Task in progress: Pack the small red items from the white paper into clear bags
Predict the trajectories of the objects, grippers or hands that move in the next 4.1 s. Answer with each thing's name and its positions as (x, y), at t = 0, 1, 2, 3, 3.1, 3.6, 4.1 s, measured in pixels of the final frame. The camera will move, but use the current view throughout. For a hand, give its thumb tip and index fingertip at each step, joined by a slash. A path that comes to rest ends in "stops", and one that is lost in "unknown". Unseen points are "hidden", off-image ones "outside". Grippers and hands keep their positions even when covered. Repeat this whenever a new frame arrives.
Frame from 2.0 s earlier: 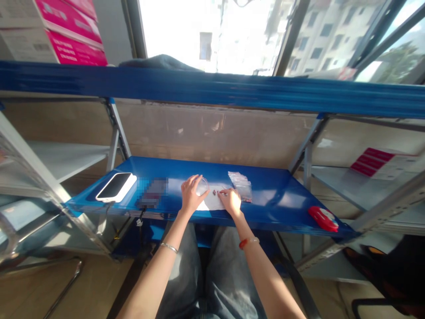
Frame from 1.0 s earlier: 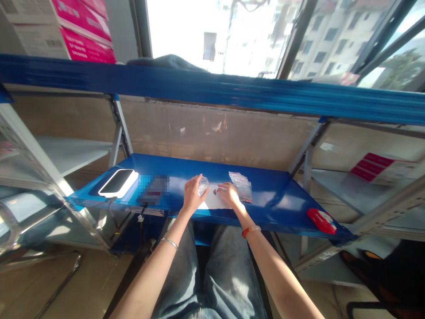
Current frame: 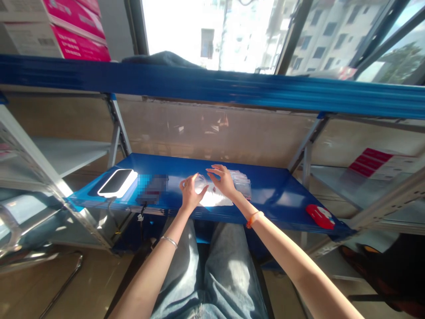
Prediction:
small red item: (214, 190) (214, 190) (212, 190) (209, 189) (211, 191) (207, 178) hidden
right hand: (210, 174)/(206, 171) (215, 178)/(213, 178) (215, 190)/(215, 189) (211, 189)/(212, 188) (212, 190)/(212, 191) (209, 178)/(208, 178) (212, 197)/(211, 192)

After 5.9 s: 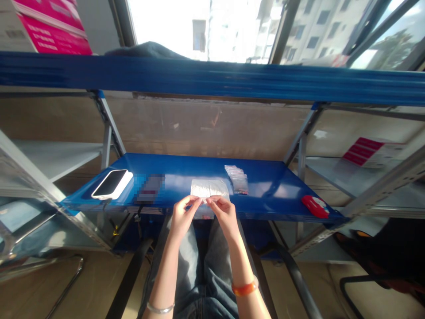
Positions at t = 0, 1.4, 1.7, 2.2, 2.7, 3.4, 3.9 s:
small clear zip bag: (204, 208) (205, 210) (208, 210) (228, 201) (238, 184) (236, 184) (239, 185)
left hand: (201, 199)/(202, 201) (204, 199)/(206, 200) (203, 200)/(206, 202) (212, 206)/(215, 199) (203, 206)/(206, 199) (204, 208)/(205, 201) (201, 207)/(203, 203)
right hand: (209, 200)/(208, 201) (208, 200)/(205, 200) (213, 199)/(206, 203) (236, 190)/(231, 190) (244, 175)/(244, 175) (230, 179)/(249, 168) (231, 205)/(233, 199)

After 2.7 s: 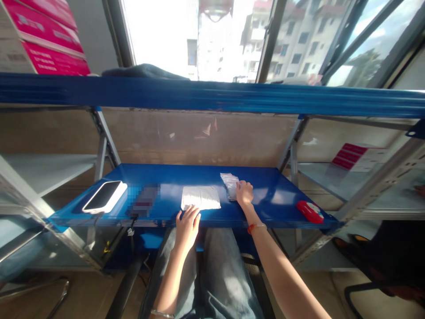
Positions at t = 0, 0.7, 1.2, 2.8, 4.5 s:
left hand: (199, 216)/(202, 209) (200, 218)/(202, 211) (197, 218)/(199, 213) (201, 228)/(207, 233) unknown
right hand: (239, 183)/(240, 183) (226, 187)/(244, 176) (227, 215)/(229, 208) (207, 227)/(199, 230) (205, 226)/(198, 237)

